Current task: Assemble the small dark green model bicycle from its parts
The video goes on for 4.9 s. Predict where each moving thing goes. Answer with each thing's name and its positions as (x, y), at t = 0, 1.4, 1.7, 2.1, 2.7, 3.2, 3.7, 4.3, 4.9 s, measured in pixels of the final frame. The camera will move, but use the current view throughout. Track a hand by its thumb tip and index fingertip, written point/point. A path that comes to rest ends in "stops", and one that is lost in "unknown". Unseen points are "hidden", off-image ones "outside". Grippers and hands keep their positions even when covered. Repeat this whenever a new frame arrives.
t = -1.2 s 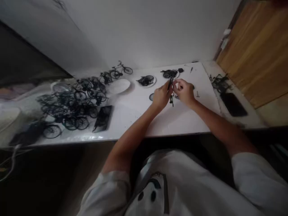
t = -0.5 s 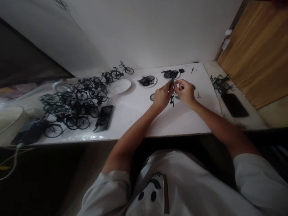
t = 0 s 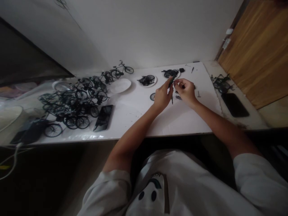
dark green model bicycle frame with rear wheel: (171, 86) (172, 87) (173, 87) (173, 87) (172, 86) (167, 82) (166, 83) (171, 82) (169, 83)
left hand: (171, 86)/(172, 77) (171, 86)/(171, 76) (172, 87)/(171, 76) (173, 86)/(172, 76) (172, 85)/(172, 77) (162, 76)/(161, 73) (160, 73)/(154, 70) (169, 79)/(165, 73) (172, 82)/(166, 77)
right hand: (172, 82)/(174, 84) (172, 83)/(173, 83) (173, 84)/(174, 84) (173, 84)/(174, 84) (173, 83)/(174, 84) (172, 84)/(175, 80) (167, 86)/(172, 90) (173, 81)/(176, 81) (170, 86)/(173, 80)

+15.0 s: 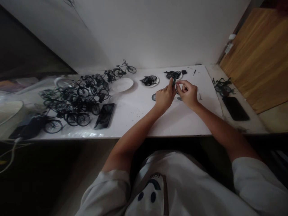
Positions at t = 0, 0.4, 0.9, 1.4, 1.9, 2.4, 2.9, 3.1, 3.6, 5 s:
dark green model bicycle frame with rear wheel: (174, 84) (175, 84) (175, 84) (174, 84) (169, 84) (167, 83) (172, 82) (172, 83) (170, 83) (173, 84)
left hand: (174, 88)/(171, 79) (174, 89)/(171, 79) (174, 89)/(172, 79) (173, 87)/(172, 77) (170, 80)/(166, 77) (161, 74)/(162, 74) (169, 83)/(168, 78) (168, 83)/(167, 77) (165, 81)/(166, 76) (174, 86)/(174, 77)
right hand: (175, 84)/(176, 85) (176, 85)/(176, 85) (175, 84)/(176, 86) (176, 84)/(176, 84) (176, 84)/(177, 83) (178, 83)/(183, 76) (181, 81)/(176, 83) (174, 84)/(176, 83) (174, 85)/(175, 86) (175, 85)/(176, 83)

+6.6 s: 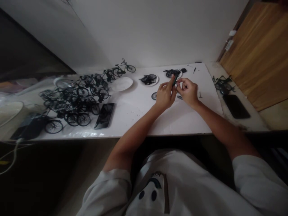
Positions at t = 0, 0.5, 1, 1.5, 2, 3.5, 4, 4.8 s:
dark green model bicycle frame with rear wheel: (174, 83) (173, 81) (166, 83) (163, 82) (163, 81) (169, 82) (169, 82) (173, 82)
left hand: (175, 87)/(176, 76) (173, 85)/(170, 74) (163, 78)/(164, 69) (155, 73)/(157, 72) (157, 77)/(161, 77) (166, 76)/(165, 75) (168, 79)/(167, 76) (175, 85)/(173, 77)
right hand: (176, 83)/(177, 84) (176, 82)/(177, 83) (168, 89)/(175, 92) (167, 90)/(175, 95) (172, 85)/(176, 89) (175, 85)/(177, 89) (175, 83)/(179, 87) (176, 83)/(176, 82)

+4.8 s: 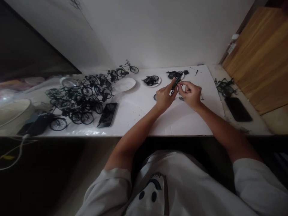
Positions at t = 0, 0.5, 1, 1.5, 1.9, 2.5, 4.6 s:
dark green model bicycle frame with rear wheel: (175, 84) (176, 83) (176, 84) (176, 84) (177, 83) (177, 83) (171, 76)
left hand: (177, 87)/(175, 79) (175, 87)/(175, 78) (174, 87)/(175, 79) (175, 87)/(174, 78) (174, 87)/(174, 78) (174, 88)/(174, 79) (150, 87)/(150, 89)

